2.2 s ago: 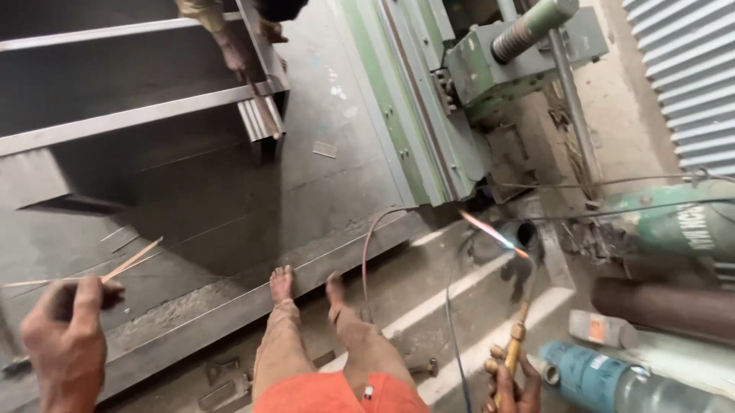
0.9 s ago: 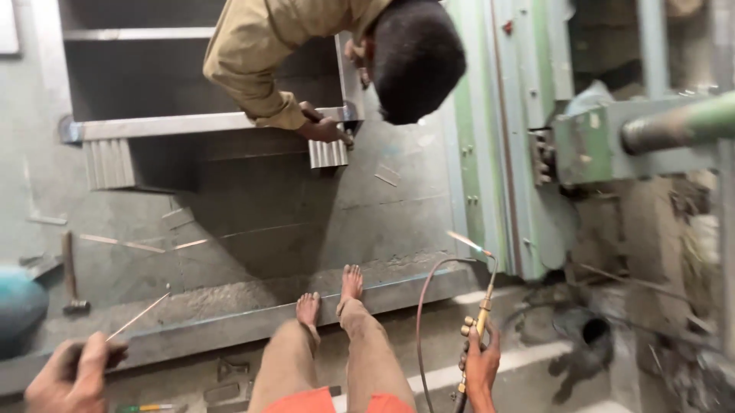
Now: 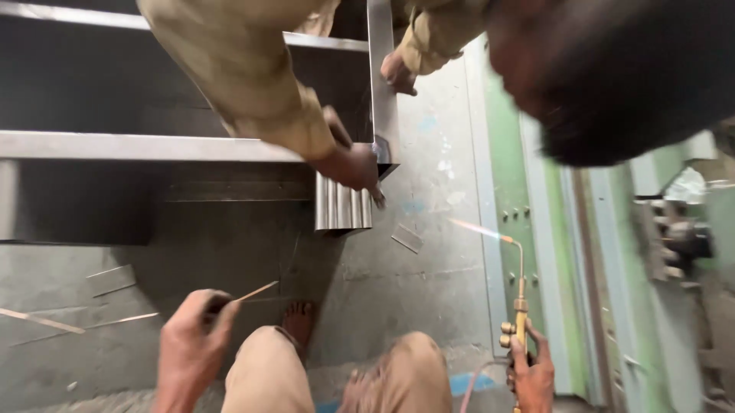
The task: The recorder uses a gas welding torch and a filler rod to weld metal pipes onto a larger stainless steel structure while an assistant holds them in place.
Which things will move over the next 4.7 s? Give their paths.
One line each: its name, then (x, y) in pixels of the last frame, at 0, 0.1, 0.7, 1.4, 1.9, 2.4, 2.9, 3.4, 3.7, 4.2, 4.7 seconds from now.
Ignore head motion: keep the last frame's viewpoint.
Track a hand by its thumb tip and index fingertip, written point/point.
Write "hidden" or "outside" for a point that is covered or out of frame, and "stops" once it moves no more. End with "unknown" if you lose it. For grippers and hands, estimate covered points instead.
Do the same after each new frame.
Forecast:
brass gas welding torch: (520, 304) (506, 286) (495, 278) (491, 282) (498, 282) (518, 289) (555, 321) (567, 304) (577, 289) (491, 235) (464, 229)
short copper filler rod: (253, 294) (294, 282) (311, 275) (330, 267) (312, 215) (226, 243) hidden hidden hidden (284, 138) (319, 165)
left hand: (235, 303)/(227, 300) (280, 291)/(273, 286) (374, 308)/(374, 307) (317, 275)/(313, 271) (309, 219)/(303, 216) (207, 260)/(206, 261) (290, 325)/(296, 329) (297, 313)/(293, 310) (331, 301)/(335, 287) (267, 148)/(261, 143) (310, 166)/(306, 160)
right hand: (517, 342)/(528, 325) (501, 321)/(512, 303) (490, 308)/(499, 289) (487, 312)/(492, 300) (494, 314)/(503, 300) (513, 319)/(517, 309) (537, 335)/(541, 324) unknown

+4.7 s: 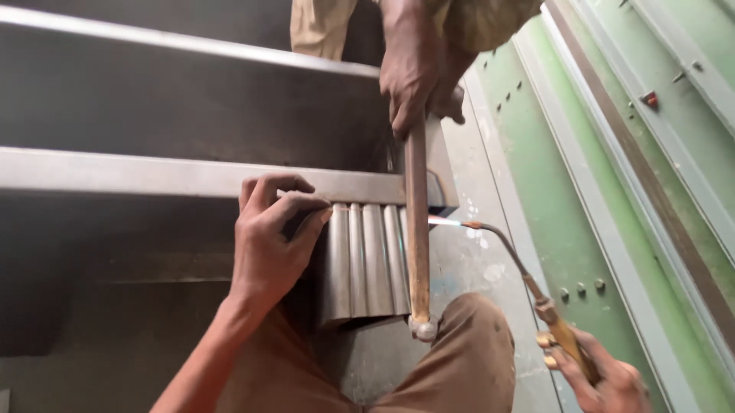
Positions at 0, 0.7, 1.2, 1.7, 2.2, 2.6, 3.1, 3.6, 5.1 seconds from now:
brass gas welding torch: (546, 310) (520, 297) (494, 287) stops
short copper filler rod: (341, 206) (353, 193) (366, 202) (370, 206) stops
left hand: (326, 208)/(321, 198) (335, 201)/(328, 191) (351, 211)/(344, 201) (355, 216)/(351, 204) (357, 214)/(352, 205) (358, 215)/(353, 206) stops
right hand: (563, 350)/(565, 326) (532, 340)/(526, 322) (489, 337)/(497, 317) stops

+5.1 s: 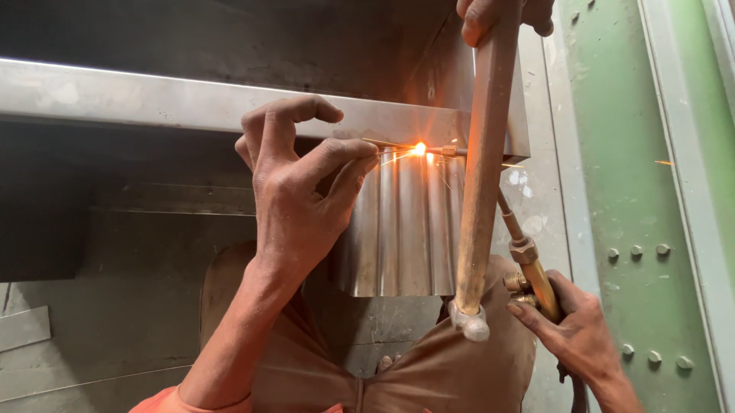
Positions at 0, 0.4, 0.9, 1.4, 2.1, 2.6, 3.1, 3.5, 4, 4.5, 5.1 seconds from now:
short copper filler rod: (390, 150) (390, 152) (391, 152) (388, 150) (386, 147) (388, 148) (386, 148) (387, 148) (388, 151) (387, 148) (375, 143)
left hand: (374, 160)/(370, 153) (371, 160)/(368, 151) (373, 159)/(370, 151) (370, 156)/(366, 147) (371, 154)/(367, 147) (370, 158)/(366, 147) (371, 155)/(367, 148) (370, 156)/(369, 144) (374, 156)/(370, 146) (373, 155)/(367, 147) (357, 142)/(350, 139)

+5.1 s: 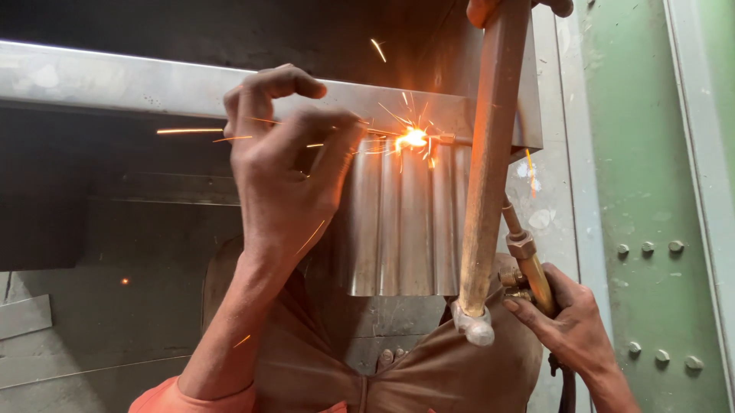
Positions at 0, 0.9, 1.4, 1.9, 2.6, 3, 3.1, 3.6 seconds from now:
brass gas welding torch: (520, 244) (549, 300) (568, 336) (528, 247) (516, 239) (511, 239) stops
short copper filler rod: (377, 131) (137, 216) (186, 198) (356, 142) (355, 130) (361, 140) stops
left hand: (358, 130)/(351, 127) (80, 237)/(68, 238) (121, 192)/(110, 193) (341, 145)/(333, 131) (342, 135)/(327, 129) (352, 146)/(340, 142) (357, 143)/(338, 145) (348, 150)/(340, 150)

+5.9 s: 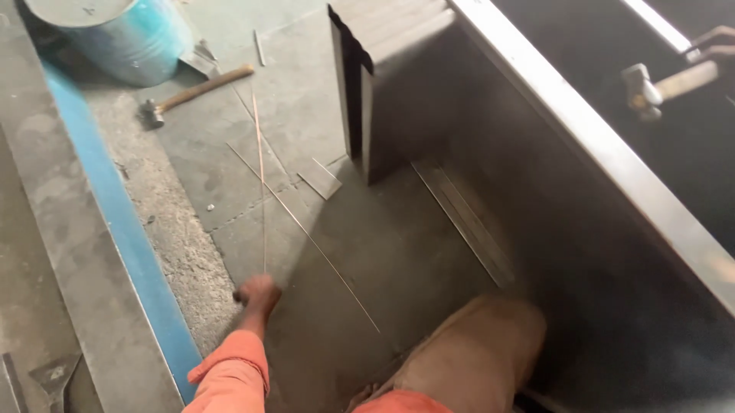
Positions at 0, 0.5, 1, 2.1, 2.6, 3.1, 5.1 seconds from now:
brass gas welding torch: hidden hidden (561, 303) (487, 243) (486, 240) (484, 241) hidden
long copper filler rod: (261, 184) (245, 192) (413, 190) (401, 205) (403, 205) (398, 204) (327, 220)
left hand: (285, 276)/(281, 271) (259, 255)/(261, 255) (381, 287)/(398, 283) (383, 298)/(398, 291) (383, 298)/(400, 290) (379, 299)/(395, 293) (368, 228)/(367, 232)

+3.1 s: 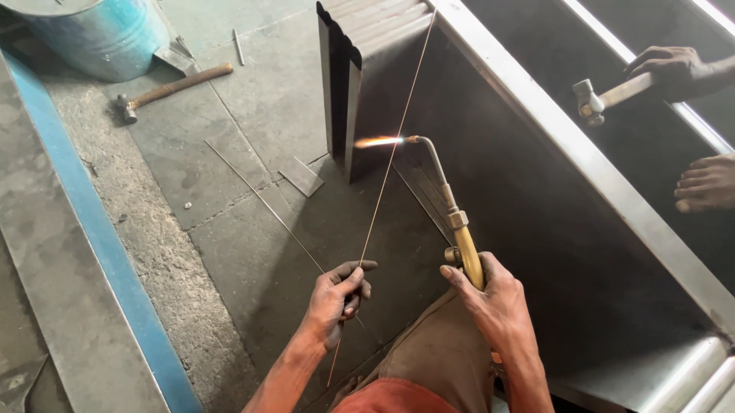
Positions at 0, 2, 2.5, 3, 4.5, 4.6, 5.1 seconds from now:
brass gas welding torch: (457, 219) hidden outside outside outside stops
long copper filler rod: (384, 186) (309, 205) (437, 206) outside (691, 266) (687, 266) (696, 269)
left hand: (360, 269)/(374, 266) (346, 217)/(344, 221) (383, 198)/(400, 202) outside outside outside outside

